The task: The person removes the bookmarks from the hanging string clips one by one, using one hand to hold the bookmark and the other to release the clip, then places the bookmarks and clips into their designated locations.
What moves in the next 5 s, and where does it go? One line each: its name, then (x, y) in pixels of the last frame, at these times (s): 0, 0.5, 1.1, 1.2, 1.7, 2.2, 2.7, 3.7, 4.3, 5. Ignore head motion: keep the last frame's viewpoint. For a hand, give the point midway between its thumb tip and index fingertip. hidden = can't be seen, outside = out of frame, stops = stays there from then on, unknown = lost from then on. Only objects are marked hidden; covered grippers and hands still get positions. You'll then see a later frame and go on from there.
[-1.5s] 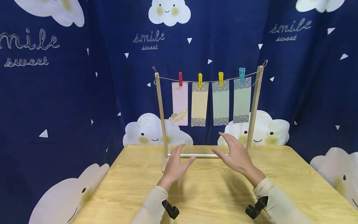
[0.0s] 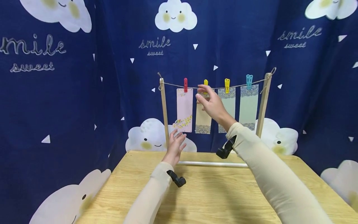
pink floral bookmark: (185, 111) (185, 111) (184, 110) (184, 111) (184, 112) (185, 111) (184, 111) (181, 117) (182, 119) (181, 126)
red clothespin: (186, 85) (186, 85) (186, 85) (185, 85) (187, 87) (188, 86) (188, 82) (196, 86) (201, 93) (208, 103)
left hand: (183, 132) (183, 129) (183, 126) (182, 126) (182, 127) (182, 126) (182, 126) (178, 132) (178, 135) (177, 141)
right hand: (198, 90) (193, 83) (187, 78) (187, 78) (187, 83) (191, 81) (195, 78) (199, 79) (205, 86) (212, 96)

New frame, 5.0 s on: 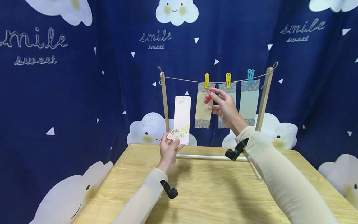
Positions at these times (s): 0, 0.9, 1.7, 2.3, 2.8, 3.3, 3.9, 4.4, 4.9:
pink floral bookmark: (182, 121) (177, 130) (176, 143) (182, 153) (181, 160) (178, 171) (178, 180) stops
red clothespin: (209, 98) (210, 108) (217, 119) (226, 131) (231, 141) (236, 155) (237, 164) (236, 164) (235, 167)
left hand: (178, 135) (172, 144) (172, 156) (175, 166) (174, 171) (173, 180) (174, 185) (171, 186) (171, 188)
right hand: (212, 91) (214, 102) (221, 113) (229, 125) (234, 135) (237, 148) (236, 158) (235, 163) (234, 167)

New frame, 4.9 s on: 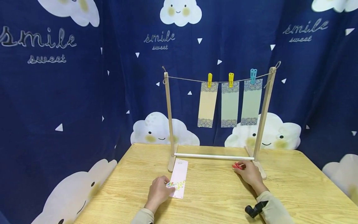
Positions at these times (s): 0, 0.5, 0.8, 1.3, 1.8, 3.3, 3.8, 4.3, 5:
left hand: (174, 186) (175, 187) (175, 187) (175, 179) (177, 171) (192, 135) (195, 128) (200, 123) (201, 121)
right hand: (237, 167) (237, 168) (237, 168) (238, 160) (235, 149) (231, 123) (226, 111) (221, 102) (215, 85)

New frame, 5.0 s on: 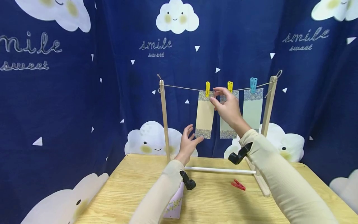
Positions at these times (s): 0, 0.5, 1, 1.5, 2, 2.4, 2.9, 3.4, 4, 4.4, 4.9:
cream bookmark with patterned ends: (205, 115) (205, 115) (206, 117) (207, 118) (207, 119) (206, 119) (204, 120) (199, 124) (200, 126) (198, 129) (195, 135)
yellow clothespin: (208, 89) (208, 89) (208, 90) (210, 91) (211, 90) (213, 86) (214, 87) (214, 94) (217, 98) (221, 103) (220, 110)
left hand: (199, 130) (201, 131) (204, 133) (206, 131) (206, 132) (206, 131) (203, 133) (199, 137) (199, 140) (197, 143) (194, 149)
right hand: (213, 93) (210, 83) (209, 83) (211, 86) (215, 85) (218, 82) (217, 81) (216, 86) (218, 91) (221, 96) (220, 104)

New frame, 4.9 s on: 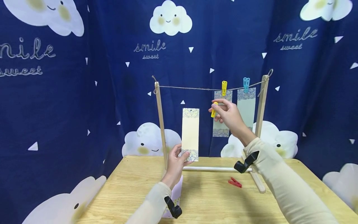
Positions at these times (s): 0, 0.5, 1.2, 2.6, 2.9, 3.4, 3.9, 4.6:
cream bookmark with patterned ends: (190, 135) (184, 143) (178, 156) (170, 189) (168, 198) (169, 200) stops
yellow clothespin: (214, 110) (218, 118) (218, 129) (237, 169) (242, 175) (243, 176) stops
left hand: (190, 148) (185, 156) (179, 169) (171, 194) (172, 202) (171, 206) (171, 209) (171, 210)
right hand: (214, 103) (218, 111) (217, 122) (237, 162) (241, 168) (241, 173) (241, 175) (241, 176)

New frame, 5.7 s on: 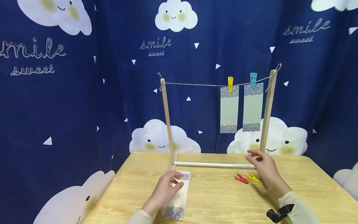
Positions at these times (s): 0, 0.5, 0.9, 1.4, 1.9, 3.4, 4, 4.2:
left hand: (185, 180) (191, 162) (197, 152) (210, 137) (220, 129) (227, 128) stops
right hand: (248, 153) (249, 136) (250, 121) (244, 98) (236, 82) (235, 80) (239, 80) (242, 79)

